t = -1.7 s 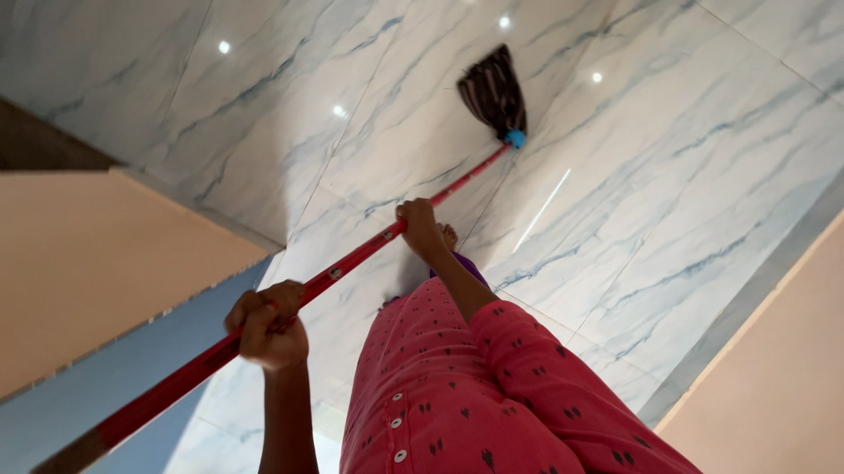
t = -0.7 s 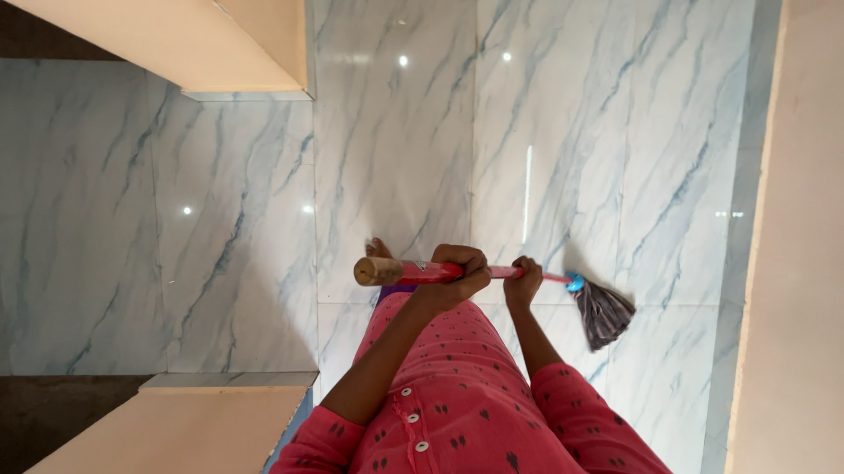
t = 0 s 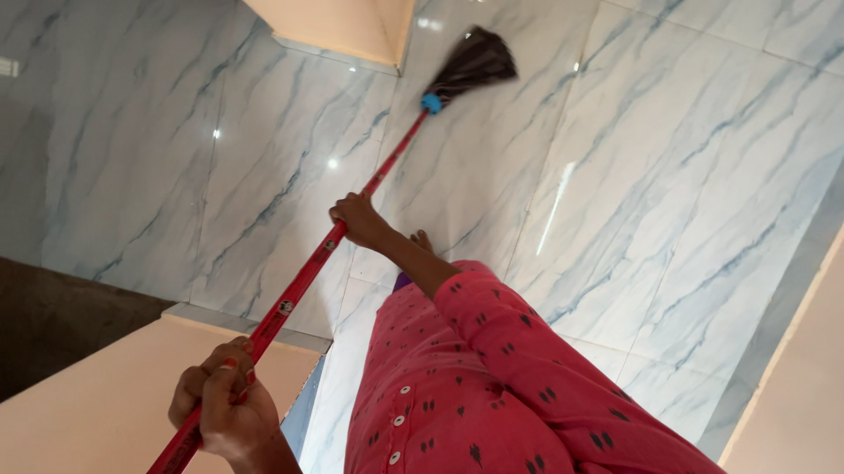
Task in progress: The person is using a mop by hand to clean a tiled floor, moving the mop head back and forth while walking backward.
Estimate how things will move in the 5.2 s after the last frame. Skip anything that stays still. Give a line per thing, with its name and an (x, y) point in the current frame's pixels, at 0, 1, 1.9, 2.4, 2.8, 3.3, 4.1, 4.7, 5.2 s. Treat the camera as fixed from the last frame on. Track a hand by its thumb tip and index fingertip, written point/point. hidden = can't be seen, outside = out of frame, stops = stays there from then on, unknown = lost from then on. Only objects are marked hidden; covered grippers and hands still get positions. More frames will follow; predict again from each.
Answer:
red-handled string mop: (376, 180) (681, 143) (712, 288) (672, 211) (586, 167) (374, 264) (597, 265) (695, 373) (643, 361)
left hand: (227, 366)/(222, 406) (573, 95)/(550, 111) (818, 263)/(807, 248) (732, 183)/(709, 185) (475, 251)/(455, 271) outside (475, 367)/(460, 395) (732, 385)/(715, 395) (655, 387)/(649, 404)
right hand: (341, 228)/(342, 226) (578, 153)/(585, 149) (651, 292)/(655, 293) (632, 218)/(635, 219) (506, 190)/(510, 190) (349, 322)/(343, 315) (499, 276)/(513, 273) (654, 345)/(662, 359) (611, 327)/(623, 341)

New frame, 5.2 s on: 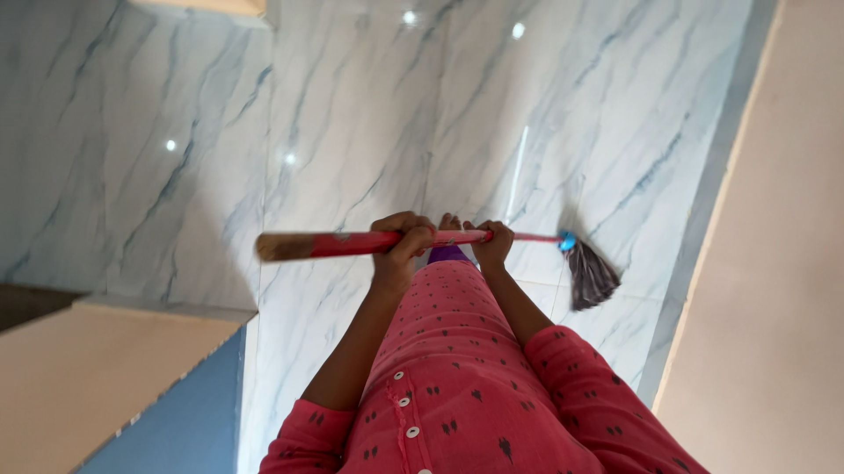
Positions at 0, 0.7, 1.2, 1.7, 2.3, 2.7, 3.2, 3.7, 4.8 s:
red-handled string mop: (464, 236) (262, 317) (270, 385) (398, 259) (542, 305) (528, 321) (441, 362) (327, 461) (443, 388)
left hand: (423, 232)/(414, 249) outside outside (278, 446)/(281, 464) (508, 329)/(494, 346) (524, 339)/(502, 348) outside outside outside
right hand: (464, 224)/(480, 236) (275, 357)/(285, 347) (289, 444)/(287, 437) (373, 298)/(372, 289) (526, 284)/(540, 290) (517, 305)/(527, 308) (434, 306)/(450, 314) (350, 459)/(352, 456) (421, 396)/(424, 393)

